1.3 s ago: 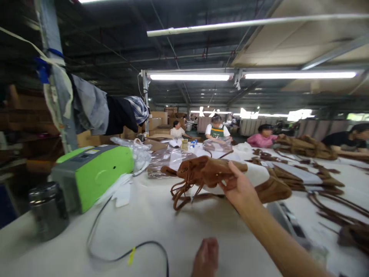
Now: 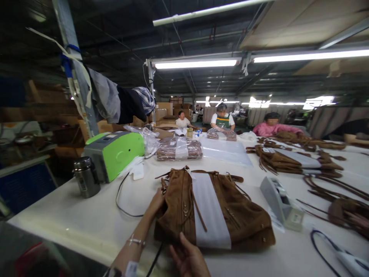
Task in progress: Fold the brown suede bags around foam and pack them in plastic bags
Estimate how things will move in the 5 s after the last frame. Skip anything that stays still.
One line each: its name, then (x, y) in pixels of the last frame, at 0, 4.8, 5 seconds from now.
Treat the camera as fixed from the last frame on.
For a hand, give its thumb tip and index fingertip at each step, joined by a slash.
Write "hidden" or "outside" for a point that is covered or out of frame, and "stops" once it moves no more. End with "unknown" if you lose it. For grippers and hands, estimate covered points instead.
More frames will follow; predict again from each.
left hand: (168, 188)/(167, 190) (166, 204)/(164, 195) (160, 196)/(159, 195)

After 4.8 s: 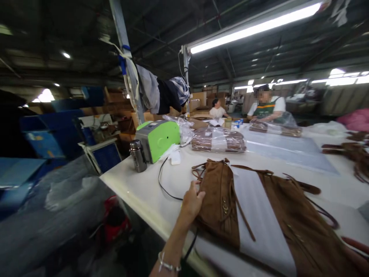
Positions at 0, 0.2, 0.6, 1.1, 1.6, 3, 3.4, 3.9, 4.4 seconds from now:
brown suede bag with white foam band: (259, 215) (260, 215) (257, 211) (251, 196) (248, 194) (249, 201) (246, 196) (246, 194) (242, 186)
black power cable with yellow tag: (163, 189) (163, 189) (163, 189) (121, 190) (171, 156) stops
left hand: (203, 194)/(201, 184) (198, 184)/(196, 183) unknown

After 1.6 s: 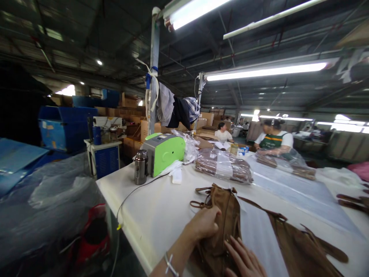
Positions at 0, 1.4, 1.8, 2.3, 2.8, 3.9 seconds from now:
brown suede bag with white foam band: (258, 239) (257, 248) (254, 240) (254, 238) (248, 225) (254, 218)
left hand: (215, 230)/(219, 216) (228, 225)/(226, 205) (218, 234)/(213, 214) (215, 234)/(215, 217) (312, 238)/(310, 236) (285, 211)/(291, 220)
right hand: (228, 264)/(223, 242) (220, 259)/(222, 237) (263, 246)/(262, 225) outside/(306, 263) (310, 267)/(297, 254) (336, 260)/(320, 267)

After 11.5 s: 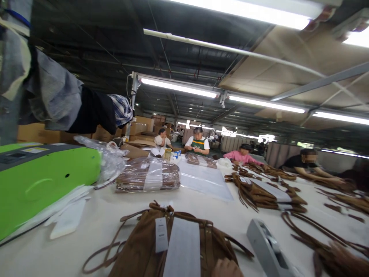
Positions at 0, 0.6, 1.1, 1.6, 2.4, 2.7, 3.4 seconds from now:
brown suede bag with white foam band: (182, 248) (181, 249) (181, 250) (183, 249) (183, 236) (183, 234) (181, 250)

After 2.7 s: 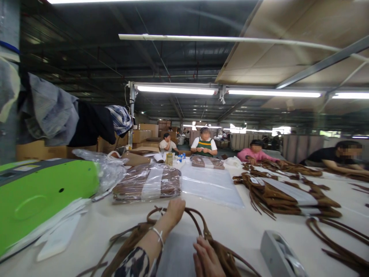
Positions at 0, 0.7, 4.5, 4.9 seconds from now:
brown suede bag with white foam band: (180, 252) (178, 273) outside outside
left hand: (184, 206)/(185, 203) (176, 244)/(176, 221) outside outside
right hand: (196, 255)/(193, 246) (194, 261)/(198, 244) (222, 275)/(215, 270) outside

